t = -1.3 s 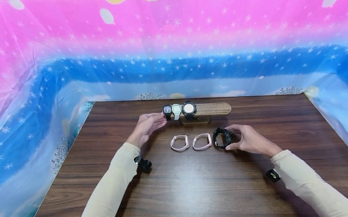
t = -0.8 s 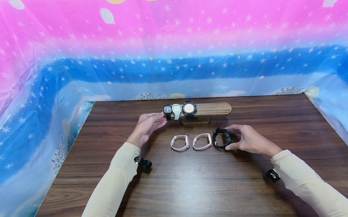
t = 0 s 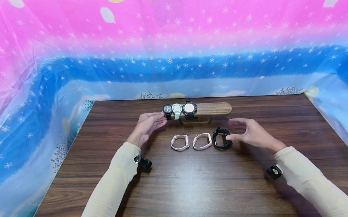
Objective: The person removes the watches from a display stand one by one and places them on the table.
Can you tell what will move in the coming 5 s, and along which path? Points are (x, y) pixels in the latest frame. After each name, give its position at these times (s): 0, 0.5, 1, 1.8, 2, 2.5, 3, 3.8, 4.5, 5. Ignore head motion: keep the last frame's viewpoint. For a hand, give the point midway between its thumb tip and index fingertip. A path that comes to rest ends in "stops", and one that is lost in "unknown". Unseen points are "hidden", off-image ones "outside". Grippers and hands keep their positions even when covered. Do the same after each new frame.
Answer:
right hand: (222, 127) (225, 117) (223, 108) stops

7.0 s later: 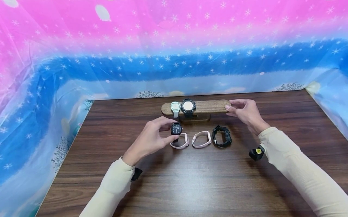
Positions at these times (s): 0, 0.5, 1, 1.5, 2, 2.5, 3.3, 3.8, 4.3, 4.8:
slim black watch with square dial: (176, 130) (195, 136) (215, 145) (224, 151) (230, 154) (233, 156) (233, 157) (225, 158) stops
left hand: (174, 130) (192, 137) (211, 146) (217, 152) (220, 156) (224, 157) (227, 160) (224, 153) (208, 131) (192, 116)

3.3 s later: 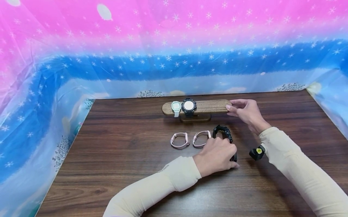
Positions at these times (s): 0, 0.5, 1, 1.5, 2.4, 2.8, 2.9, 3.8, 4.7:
slim black watch with square dial: (234, 157) (226, 158) stops
left hand: (227, 160) (225, 153) (209, 130) (193, 116) (175, 107) (173, 108) (173, 108) (175, 108) (169, 109)

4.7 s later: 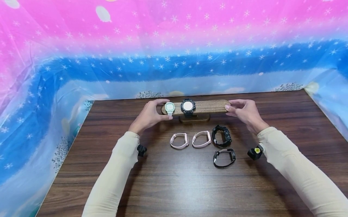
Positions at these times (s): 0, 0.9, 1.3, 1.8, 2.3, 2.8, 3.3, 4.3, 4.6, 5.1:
mint green watch: (170, 108) (158, 111) (158, 116) (165, 123) (180, 136) (191, 143) (199, 149) (204, 156) (204, 156) (200, 157)
left hand: (168, 110) (158, 111) (157, 117) (163, 124) (175, 136) (188, 143) (195, 147) (196, 158) stops

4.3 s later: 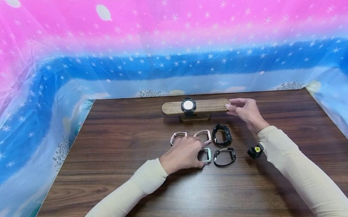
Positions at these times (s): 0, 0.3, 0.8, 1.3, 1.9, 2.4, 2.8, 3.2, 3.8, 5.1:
large black watch with round dial: (188, 106) (188, 106) (188, 106) (188, 106) (188, 106) (188, 107) (188, 106) (182, 107) (175, 107) (156, 112)
left hand: (196, 157) (197, 157) (197, 156) (186, 123) (179, 108) (185, 107) (185, 108) (180, 108) (173, 109) (156, 113)

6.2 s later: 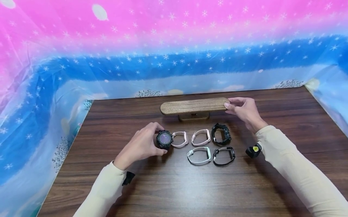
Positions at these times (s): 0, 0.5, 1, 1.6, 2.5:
large black watch with round dial: (164, 140) (172, 150) (177, 156) stops
left hand: (162, 140) (169, 150) (174, 155) stops

